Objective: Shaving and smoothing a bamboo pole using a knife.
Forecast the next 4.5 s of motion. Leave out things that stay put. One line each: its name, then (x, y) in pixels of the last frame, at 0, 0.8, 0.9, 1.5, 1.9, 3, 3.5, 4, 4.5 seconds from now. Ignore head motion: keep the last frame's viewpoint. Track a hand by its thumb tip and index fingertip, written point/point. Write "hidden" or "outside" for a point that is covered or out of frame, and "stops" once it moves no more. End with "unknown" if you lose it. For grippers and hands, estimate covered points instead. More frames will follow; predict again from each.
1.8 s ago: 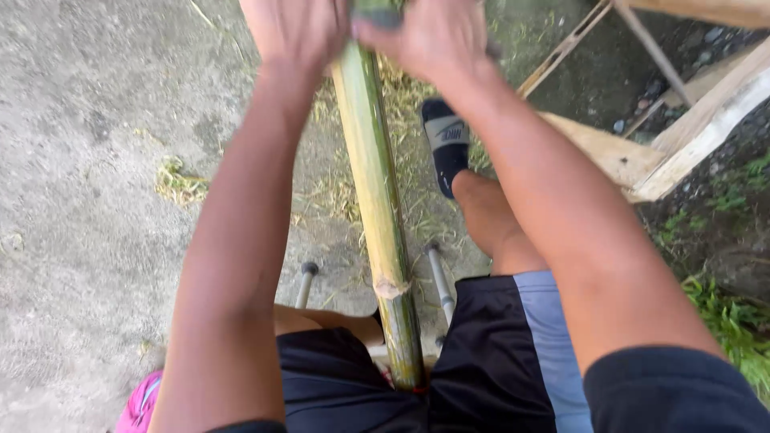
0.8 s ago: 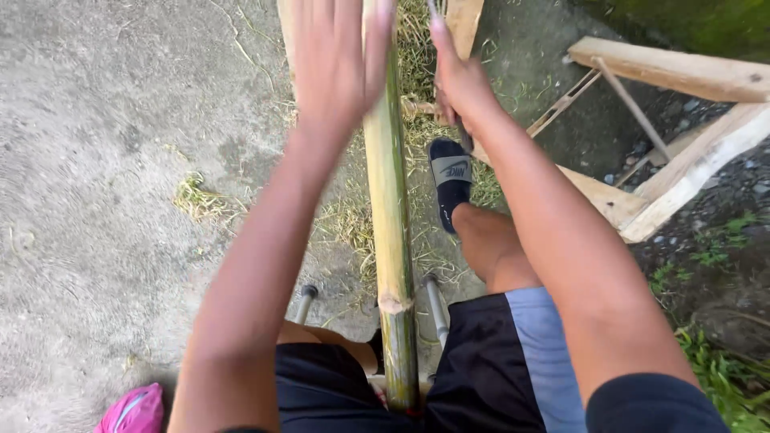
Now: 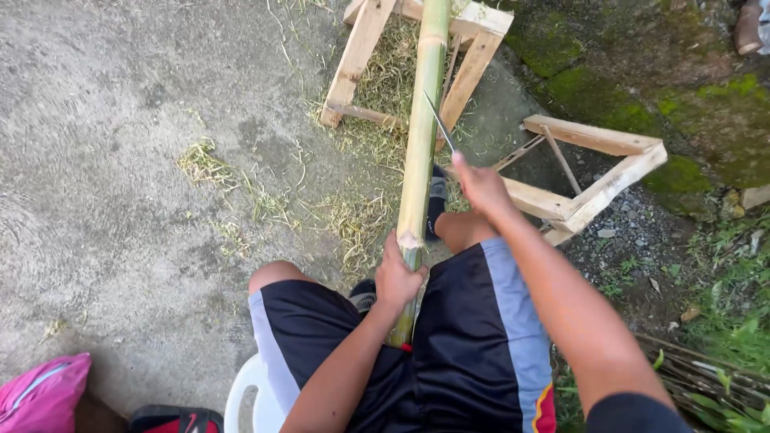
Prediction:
green bamboo pole: (419, 150) (425, 147) (425, 145) (427, 156) (430, 168) (433, 183) stops
steel knife: (448, 137) (454, 43) outside (474, 184) (450, 209) (472, 192) (424, 249) (417, 260) (419, 262)
left hand: (424, 266)/(390, 226) (426, 275)/(394, 240) (425, 276)/(394, 242) (428, 282)/(401, 245) (432, 278)/(402, 244) (430, 267)/(426, 247) (399, 257)/(375, 238) (387, 215)/(393, 228) (386, 215)/(394, 222)
right hand: (457, 156)/(466, 194) (461, 47)/(489, 55) (473, 14)/(495, 43) (449, 201)/(457, 217) (444, 225)/(449, 231) (461, 208)/(464, 218) (421, 260)/(434, 257) (412, 271)/(436, 278) (413, 270)/(435, 277)

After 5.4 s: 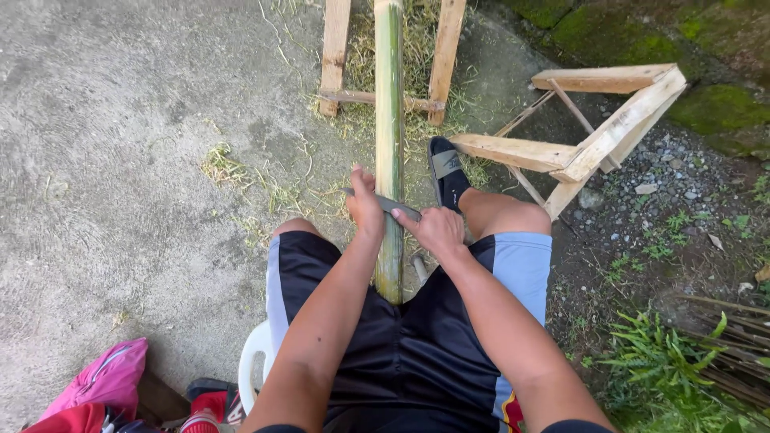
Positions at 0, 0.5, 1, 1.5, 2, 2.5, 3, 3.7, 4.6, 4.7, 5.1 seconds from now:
steel knife: (398, 209) (400, 209) (398, 212) (402, 209) (402, 209) (404, 201) (401, 210) (401, 205) (401, 200) (403, 195) (401, 190)
left hand: (358, 169)/(373, 176) (355, 173)/(369, 176) (348, 177)/(364, 174) (351, 170)/(368, 173) (354, 170)/(365, 175) (353, 157)/(366, 165) (348, 168)/(367, 175) (350, 162)/(362, 172) (356, 152)/(366, 162) (357, 146)/(366, 157) (360, 145)/(367, 158)

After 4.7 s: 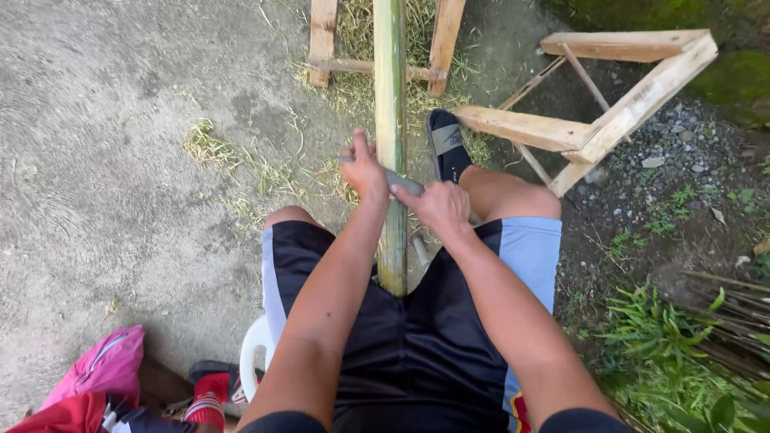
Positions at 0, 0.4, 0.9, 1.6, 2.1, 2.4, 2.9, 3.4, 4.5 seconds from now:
steel knife: (405, 185) (404, 181) (407, 205) (409, 198) (411, 183) (411, 177) (411, 172) (408, 178) (402, 159)
left hand: (356, 133)/(365, 143) (359, 132)/(366, 145) (365, 152)/(371, 160) (364, 146)/(374, 161) (364, 127)/(376, 143) (367, 123)/(376, 140) (368, 115)/(371, 132) (368, 117)/(369, 133) (361, 101)/(366, 114)
right hand: (393, 197)/(429, 205) (393, 196)/(430, 206) (398, 211)/(430, 222) (397, 210)/(429, 219) (397, 194)/(429, 203) (398, 191)/(432, 204) (400, 176)/(435, 192) (399, 176)/(434, 191) (394, 166)/(429, 181)

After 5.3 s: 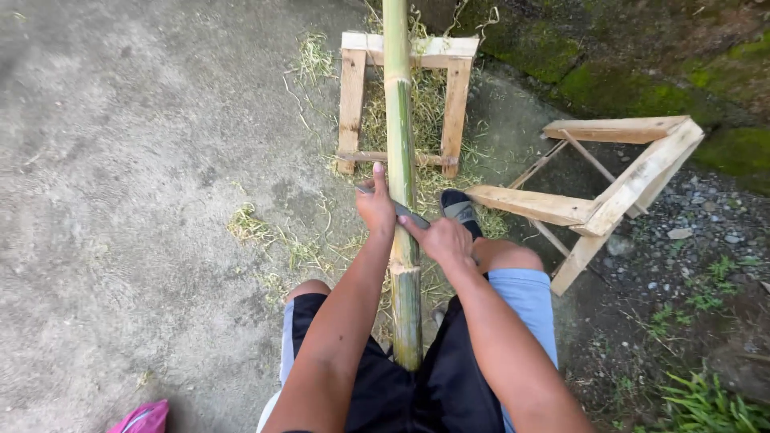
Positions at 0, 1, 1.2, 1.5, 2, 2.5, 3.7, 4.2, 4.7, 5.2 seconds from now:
steel knife: (413, 216) (415, 234) (413, 231) (417, 217) (422, 215) (422, 215) (431, 178) (427, 152) (420, 117) (413, 104)
left hand: (379, 163)/(378, 179) (358, 199)/(391, 209) (373, 190)/(393, 216) (377, 171)/(388, 195) (390, 166)/(393, 193) (386, 166)/(380, 182) (385, 134)/(384, 148) (377, 99)/(378, 121) (374, 70)/(383, 105) (366, 63)/(368, 82)
right hand: (402, 217)/(435, 232) (409, 245)/(444, 250) (407, 239)/(446, 251) (407, 221)/(443, 236) (414, 227)/(446, 237) (410, 222)/(444, 232) (417, 186)/(450, 194) (416, 154)/(449, 164) (406, 118)/(446, 128) (401, 110)/(440, 124)

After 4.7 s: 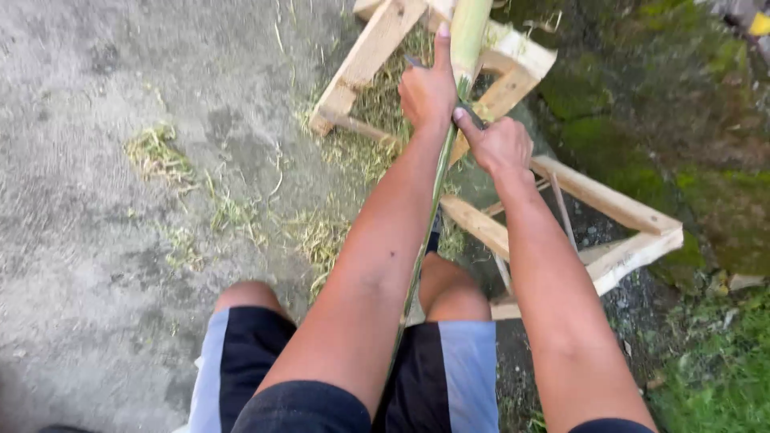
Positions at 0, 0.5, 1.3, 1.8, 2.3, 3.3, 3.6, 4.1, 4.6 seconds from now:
steel knife: (469, 113) (466, 93) (465, 103) (466, 95) (451, 160) (440, 227) (438, 247) (440, 208) (445, 210)
left hand: (445, 27)/(425, 71) (435, 8)/(415, 29) (450, 4)/(437, 45) (463, 10)/(433, 34) (441, 90)/(407, 93) (407, 171)/(418, 200) (400, 197)/(414, 216) (407, 155)/(411, 194) (411, 145)/(416, 177)
right hand: (455, 108)/(490, 139) (451, 93)/(486, 131) (456, 95)/(480, 130) (458, 99)/(479, 138) (449, 170)/(475, 198) (435, 245)/(472, 259) (430, 272)/(469, 281) (432, 229)/(469, 234) (438, 213)/(477, 231)

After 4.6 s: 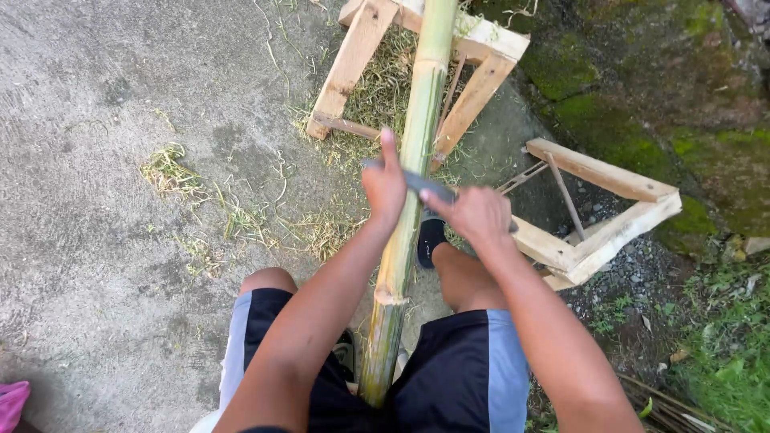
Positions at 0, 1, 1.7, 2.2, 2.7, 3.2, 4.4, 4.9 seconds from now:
steel knife: (430, 188) (430, 160) (429, 143) (437, 100) (440, 88) (433, 101) (411, 295) (413, 279)
left hand: (389, 129)/(400, 159) (394, 104)/(404, 139) (393, 81)/(403, 119) (402, 48)/(406, 96) (408, 33)/(412, 82) (400, 38)/(406, 84) (367, 254)/(381, 257) (358, 227)/(375, 229)
right hand: (423, 190)/(464, 204) (424, 174)/(468, 185) (426, 148)/(473, 169) (431, 121)/(479, 140) (431, 110)/(479, 134) (429, 113)/(478, 137) (407, 305)/(448, 311) (405, 294)/(446, 300)

